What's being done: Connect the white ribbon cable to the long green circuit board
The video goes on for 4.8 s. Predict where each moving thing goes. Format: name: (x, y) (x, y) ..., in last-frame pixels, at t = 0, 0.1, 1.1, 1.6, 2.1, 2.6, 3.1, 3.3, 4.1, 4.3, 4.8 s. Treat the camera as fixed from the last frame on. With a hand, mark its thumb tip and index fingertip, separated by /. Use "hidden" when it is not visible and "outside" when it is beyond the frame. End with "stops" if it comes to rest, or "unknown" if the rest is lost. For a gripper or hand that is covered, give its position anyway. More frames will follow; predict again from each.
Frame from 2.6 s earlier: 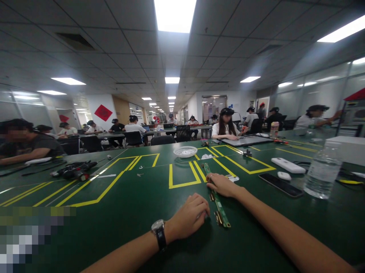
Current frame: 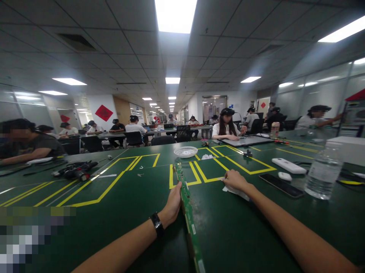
long green circuit board: (187, 206) (187, 207) (191, 210) (191, 210) (191, 211) (191, 211) (195, 210) (202, 206) (210, 179) stops
white ribbon cable: (234, 191) (234, 192) (214, 202) (215, 201) (215, 201) (215, 202) (217, 200) (225, 191) (231, 190) (231, 190) (228, 191)
left hand: (183, 182)/(188, 186) (184, 182)/(189, 190) (191, 185)/(199, 192) (191, 185)/(198, 193) (191, 185)/(198, 194) (193, 188)/(199, 195) (188, 183)/(196, 190) (181, 182)/(186, 182) (193, 190)/(195, 190) stops

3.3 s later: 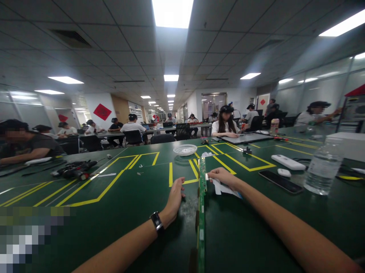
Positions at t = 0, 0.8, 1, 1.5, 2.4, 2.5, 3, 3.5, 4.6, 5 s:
long green circuit board: (202, 203) (209, 176) (209, 176) (207, 177) (208, 171) (208, 171) (206, 176) (206, 191) (200, 187) (194, 184)
left hand: (180, 180)/(185, 180) (192, 188)/(194, 188) (193, 188)/(195, 189) (193, 188)/(196, 190) (195, 193)/(197, 192) (195, 193)/(197, 192) (195, 193)/(198, 194) (190, 187)/(192, 189) (193, 190)/(194, 188) (187, 183)/(189, 185)
right hand: (207, 175)/(209, 180) (221, 175)/(220, 175) (220, 175)/(220, 175) (220, 174)/(219, 174) (219, 176)/(216, 170) (219, 177)/(215, 170) (221, 179)/(212, 172) (213, 182)/(205, 178) (204, 191)/(199, 184) (197, 189)/(193, 179)

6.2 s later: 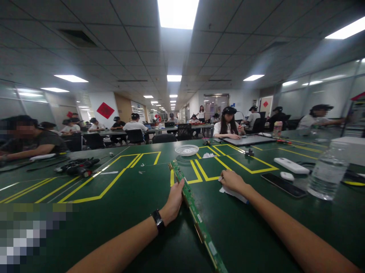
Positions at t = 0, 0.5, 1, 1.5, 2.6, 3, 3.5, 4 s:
long green circuit board: (192, 206) (191, 209) (190, 209) (190, 209) (191, 209) (196, 208) (208, 182) (206, 179)
white ribbon cable: (232, 193) (214, 201) (217, 201) (217, 200) (217, 202) (222, 199) (232, 189) (233, 188)
left hand: (185, 179)/(190, 180) (191, 183)/(197, 186) (192, 183)/(197, 190) (192, 183)/(197, 190) (195, 187)/(201, 190) (192, 184)/(195, 184) (186, 184)/(186, 178) (208, 214)/(213, 216)
right hand: (221, 180)/(222, 178) (200, 185)/(203, 188) (198, 187)/(204, 193) (198, 187)/(204, 193) (197, 188)/(202, 195) (201, 186)/(206, 192) (229, 173)/(231, 175) (225, 175)/(226, 175)

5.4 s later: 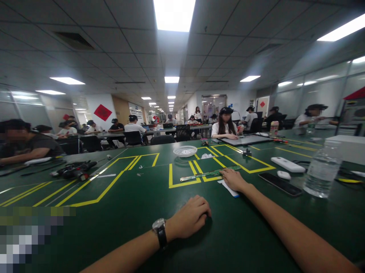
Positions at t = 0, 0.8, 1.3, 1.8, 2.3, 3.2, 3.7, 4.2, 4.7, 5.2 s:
long green circuit board: (205, 175) (209, 181) (213, 194) (209, 181) (194, 181) (184, 194) (184, 203) (186, 205) (187, 207) (187, 210)
white ribbon cable: (229, 188) (227, 181) (227, 181) (227, 181) (227, 181) (227, 181) (227, 187) (217, 195) (205, 204) (206, 204)
left hand: (206, 216)/(212, 218) (204, 213)/(210, 217) (203, 210)/(208, 214) (200, 203)/(205, 202) (185, 182)/(185, 182) (172, 178)/(174, 182) (178, 179)/(183, 182) (183, 181)/(188, 187) (186, 182)/(191, 189) (188, 183)/(193, 190)
right hand: (223, 176)/(219, 171) (209, 183)/(208, 181) (205, 184)/(208, 179) (214, 187)/(208, 177) (202, 192)/(193, 179) (193, 201)/(185, 187) (225, 177)/(230, 177) (208, 184)/(207, 181) (194, 185)/(196, 188) (195, 185)/(196, 188)

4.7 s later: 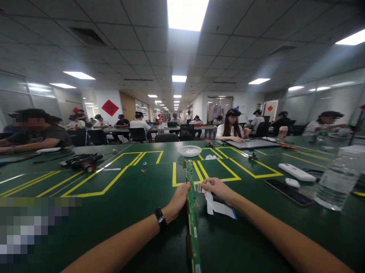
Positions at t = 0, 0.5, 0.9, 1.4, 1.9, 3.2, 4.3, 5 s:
long green circuit board: (192, 208) (192, 211) (192, 211) (193, 211) (199, 209) (210, 180) (218, 174) (220, 173)
white ribbon cable: (216, 206) (217, 206) (218, 206) (220, 208) (222, 202) (236, 194) (227, 189) (228, 190)
left hand: (192, 182)/(197, 190) (195, 184)/(198, 191) (196, 185)/(200, 193) (197, 187)/(203, 193) (194, 183)/(200, 186) (198, 190)/(202, 193) (203, 198)/(206, 201) (206, 208)/(208, 206)
right hand: (200, 185)/(202, 189) (201, 186)/(202, 189) (200, 187)/(201, 190) (200, 188)/(202, 190) (204, 186)/(204, 187) (226, 181)/(226, 180) (225, 180)/(227, 177) (226, 180)/(226, 176)

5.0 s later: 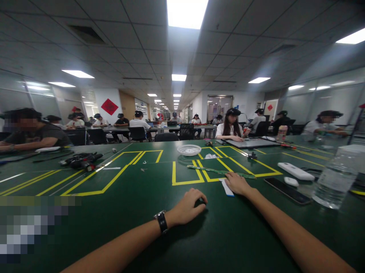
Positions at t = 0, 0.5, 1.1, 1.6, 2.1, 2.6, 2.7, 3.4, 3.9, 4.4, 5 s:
long green circuit board: (220, 172) (220, 171) (221, 172) (218, 172) (207, 191) (210, 188) (210, 186) (210, 185) (199, 185) (196, 184) (193, 183)
white ribbon cable: (227, 188) (225, 188) (227, 191) (238, 188) stops
left hand: (205, 206)/(207, 204) (206, 208)/(208, 204) (207, 209)/(209, 205) (206, 208)/(208, 205) (198, 195)/(202, 198) (197, 195)/(202, 196) (197, 195)/(202, 196) (199, 194)/(202, 193) (187, 179)/(188, 181) (185, 177)/(186, 181) (186, 177)/(188, 185)
right hand: (225, 179)/(225, 175) (225, 179)/(224, 173) (227, 180)/(225, 174) (220, 181)/(219, 173) (215, 183)/(210, 180) (207, 187)/(205, 182) (207, 187)/(207, 179) (213, 186)/(209, 184) (203, 192)/(197, 186) stops

